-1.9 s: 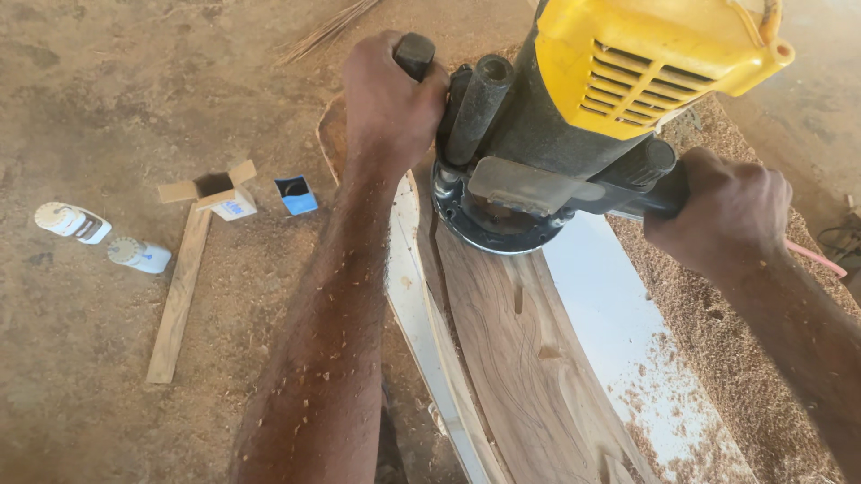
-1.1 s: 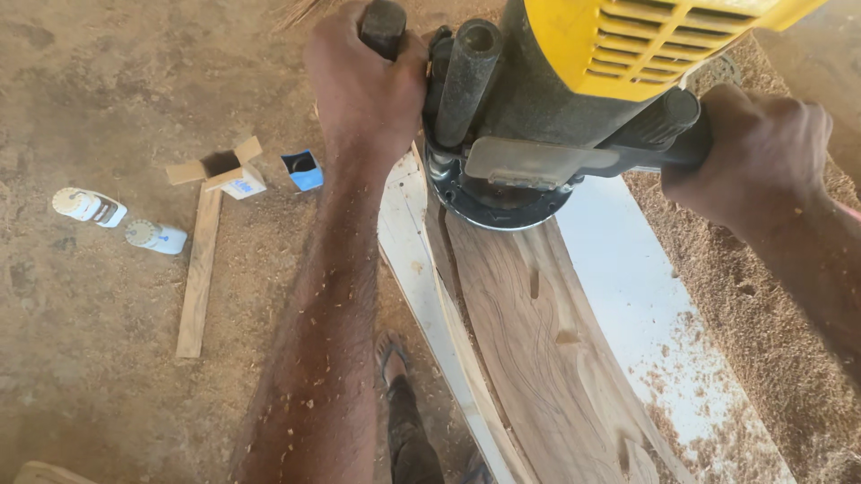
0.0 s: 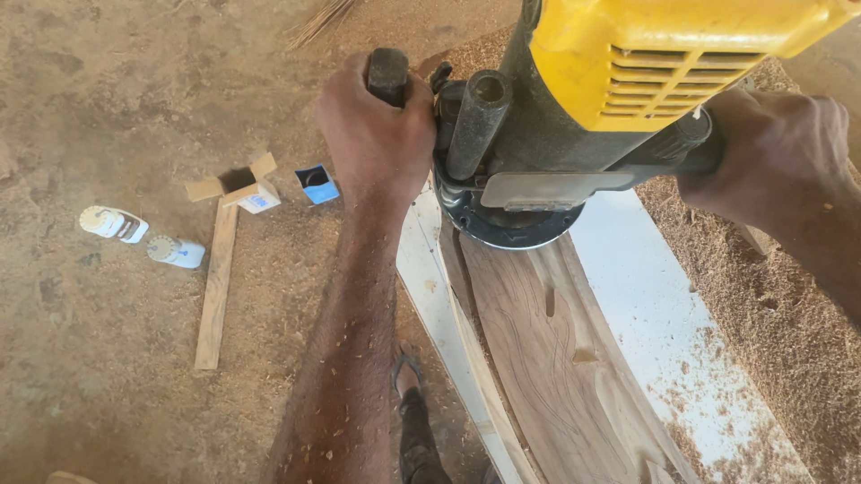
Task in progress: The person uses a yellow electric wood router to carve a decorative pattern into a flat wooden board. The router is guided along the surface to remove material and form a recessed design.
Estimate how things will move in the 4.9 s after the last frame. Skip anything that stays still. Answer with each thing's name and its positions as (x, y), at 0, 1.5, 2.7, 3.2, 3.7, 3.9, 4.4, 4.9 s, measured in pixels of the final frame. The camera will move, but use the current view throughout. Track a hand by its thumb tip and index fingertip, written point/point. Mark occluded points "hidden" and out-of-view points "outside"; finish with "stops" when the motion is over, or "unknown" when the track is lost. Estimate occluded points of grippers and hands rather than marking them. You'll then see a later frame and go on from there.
yellow and black electric wood router: (599, 108) (630, 108) (621, 95) (632, 82) (623, 79) (605, 86) (554, 99) (534, 113)
left hand: (408, 78)/(403, 88) (449, 58)/(439, 60) (443, 55)/(432, 50) (446, 46)/(437, 46) (434, 49)/(427, 56) (423, 54)/(414, 54) (397, 68)/(385, 84) (372, 85)/(364, 102)
right hand: (688, 155)/(707, 123) (716, 175)/(744, 168) (718, 168)/(737, 170) (716, 157)/(741, 156) (710, 151)/(735, 148) (697, 155)/(721, 148) (683, 159)/(700, 162) (661, 154)/(688, 159)

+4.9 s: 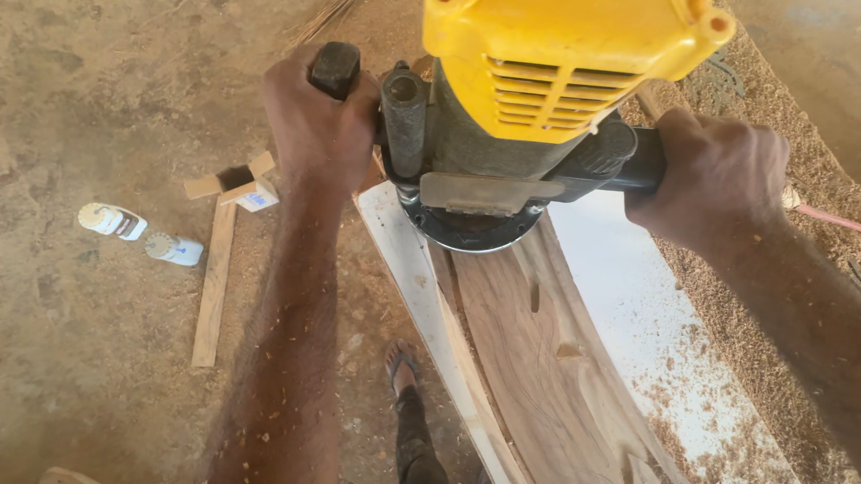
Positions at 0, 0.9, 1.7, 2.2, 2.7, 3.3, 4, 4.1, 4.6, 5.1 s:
yellow and black electric wood router: (522, 112) (517, 154) (526, 189) (536, 191) (528, 184) (462, 166) (446, 133) (447, 133) (459, 114) (474, 102)
left hand: (361, 83)/(353, 99) (332, 125)/(326, 148) (328, 176)/(323, 193) (333, 194)/(329, 228) (333, 193)/(330, 227) (317, 191)/(320, 234) (318, 153)/(316, 196) (321, 150)/(318, 193) (320, 119)/(321, 148) (359, 89)/(336, 127)
right hand: (648, 153)/(673, 159) (637, 143)/(640, 132) (658, 172)/(648, 139) (673, 186)/(681, 159) (661, 164)/(651, 149) (616, 160)/(621, 146) (617, 149)/(620, 135) (619, 152)/(621, 136) (626, 163)/(631, 145) (630, 181)/(642, 159)

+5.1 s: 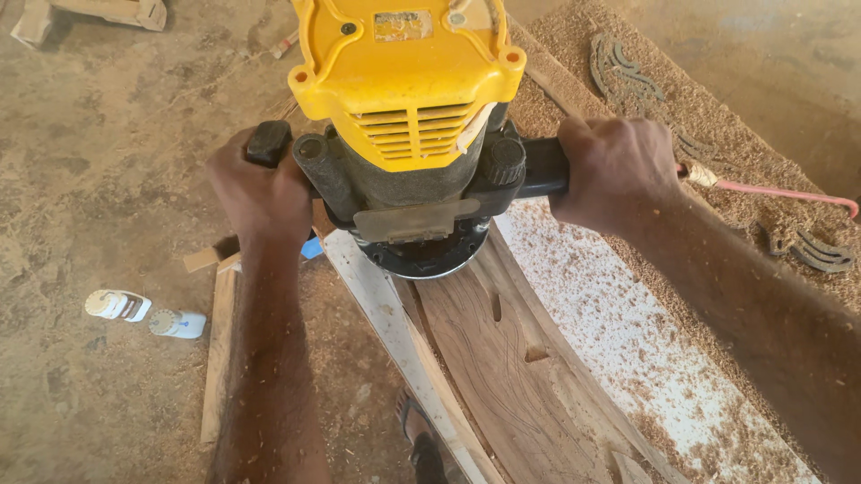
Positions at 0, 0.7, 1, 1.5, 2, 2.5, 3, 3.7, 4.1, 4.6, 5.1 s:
yellow and black electric wood router: (410, 132) (434, 124) (442, 120) (461, 121) (499, 123) (513, 117) (522, 119) (555, 152) (551, 122) (573, 148) (580, 158)
left hand: (304, 135)/(289, 171) (323, 109)/(309, 139) (337, 100)/(314, 130) (358, 89)/(332, 118) (386, 87)/(374, 101) (387, 83)/(384, 92) (391, 86)/(386, 90) (399, 109)/(393, 116) (381, 103)/(376, 113) (390, 128)/(383, 141) (397, 129)/(388, 143)
right hand: (572, 181)/(577, 159) (586, 204)/(589, 176) (592, 202)/(599, 183) (601, 224)/(619, 191) (602, 248)/(634, 233) (612, 237)/(643, 226) (614, 247)/(645, 227) (645, 247)/(673, 248) (647, 213)/(667, 204) (664, 222)/(686, 220) (664, 234)/(687, 238)

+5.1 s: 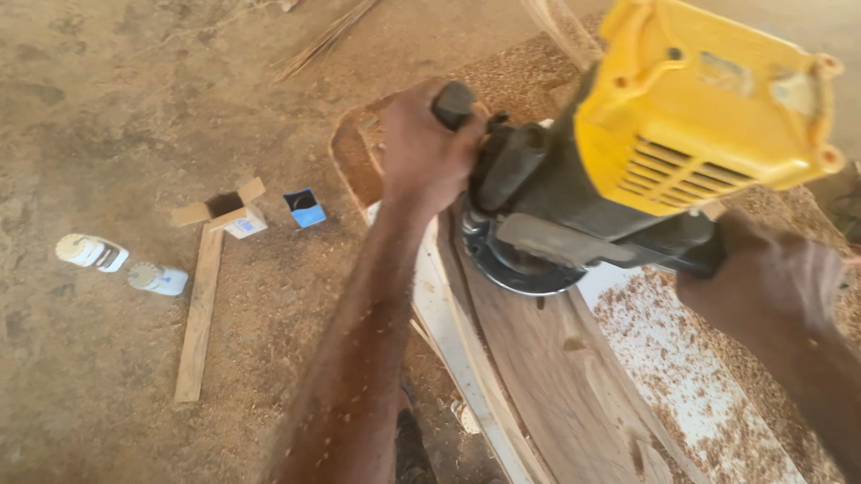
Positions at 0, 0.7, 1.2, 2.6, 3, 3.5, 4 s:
yellow and black electric wood router: (643, 168) (625, 95) (592, 102) (533, 171) (531, 192) (530, 200) (510, 204)
left hand: (474, 115)/(460, 127) (457, 67)/(449, 77) (415, 83)/(407, 87) (356, 161)/(352, 173) (357, 181)/(346, 187) (361, 190)/(352, 212) (344, 194)/(331, 226)
right hand: (697, 248)/(719, 254) (688, 193)/(699, 191) (656, 168)/(677, 163) (627, 171)/(629, 162) (634, 188)/(638, 181) (627, 194)/(635, 182) (618, 192)/(624, 179)

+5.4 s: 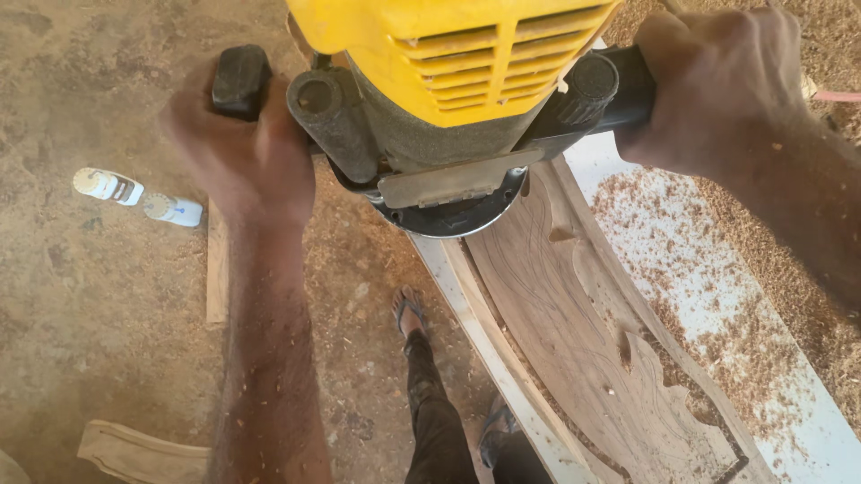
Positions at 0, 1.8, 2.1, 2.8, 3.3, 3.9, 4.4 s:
yellow and black electric wood router: (457, 94) (528, 98) (510, 82) (502, 66) (484, 66) (440, 63) (430, 53)
left hand: (268, 77)/(264, 118) (348, 22)/outside (325, 27)/(279, 3) (308, 58)/(284, 78) (280, 66)/(271, 108) (262, 59)/(246, 85) (254, 59)/(251, 87)
right hand: (637, 71)/(665, 67) (684, 162)/(725, 162) (681, 141)/(711, 121) (650, 87)/(681, 76) (647, 84)/(669, 56) (634, 68)/(650, 41) (632, 68)/(650, 43)

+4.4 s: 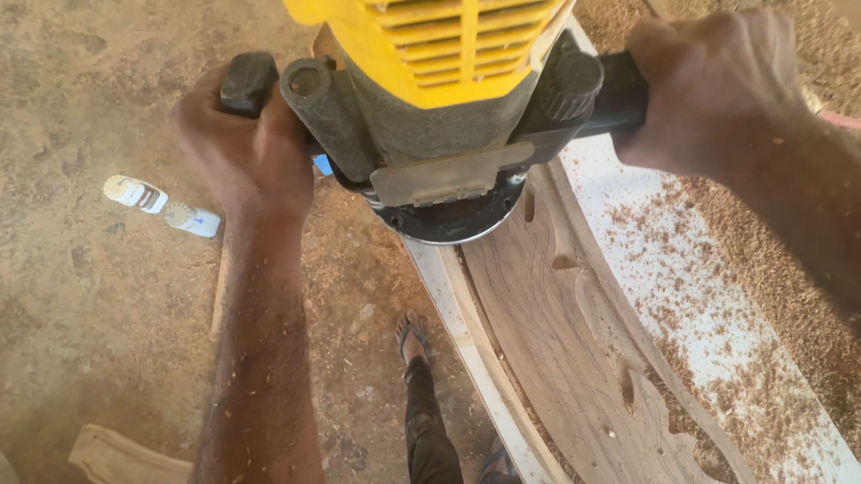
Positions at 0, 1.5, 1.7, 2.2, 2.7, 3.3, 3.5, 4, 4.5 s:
yellow and black electric wood router: (441, 83) (498, 58) (506, 47) (523, 41) (532, 51) (487, 87) (476, 100) (456, 109) (457, 102)
left hand: (272, 80)/(267, 106) (328, 34)/(318, 64) (328, 28)/(321, 50) (345, 26)/(341, 38) (326, 41)/(318, 54) (293, 96)/(278, 134) (287, 112)/(275, 148) (277, 123)/(269, 160) (282, 110)/(275, 146)
right hand: (642, 106)/(660, 84) (651, 123)/(679, 121) (657, 127)/(683, 120) (664, 130)/(692, 130) (660, 118)/(686, 117) (642, 91)/(652, 79) (638, 87)/(638, 73) (632, 86)/(645, 67) (632, 85)/(651, 75)

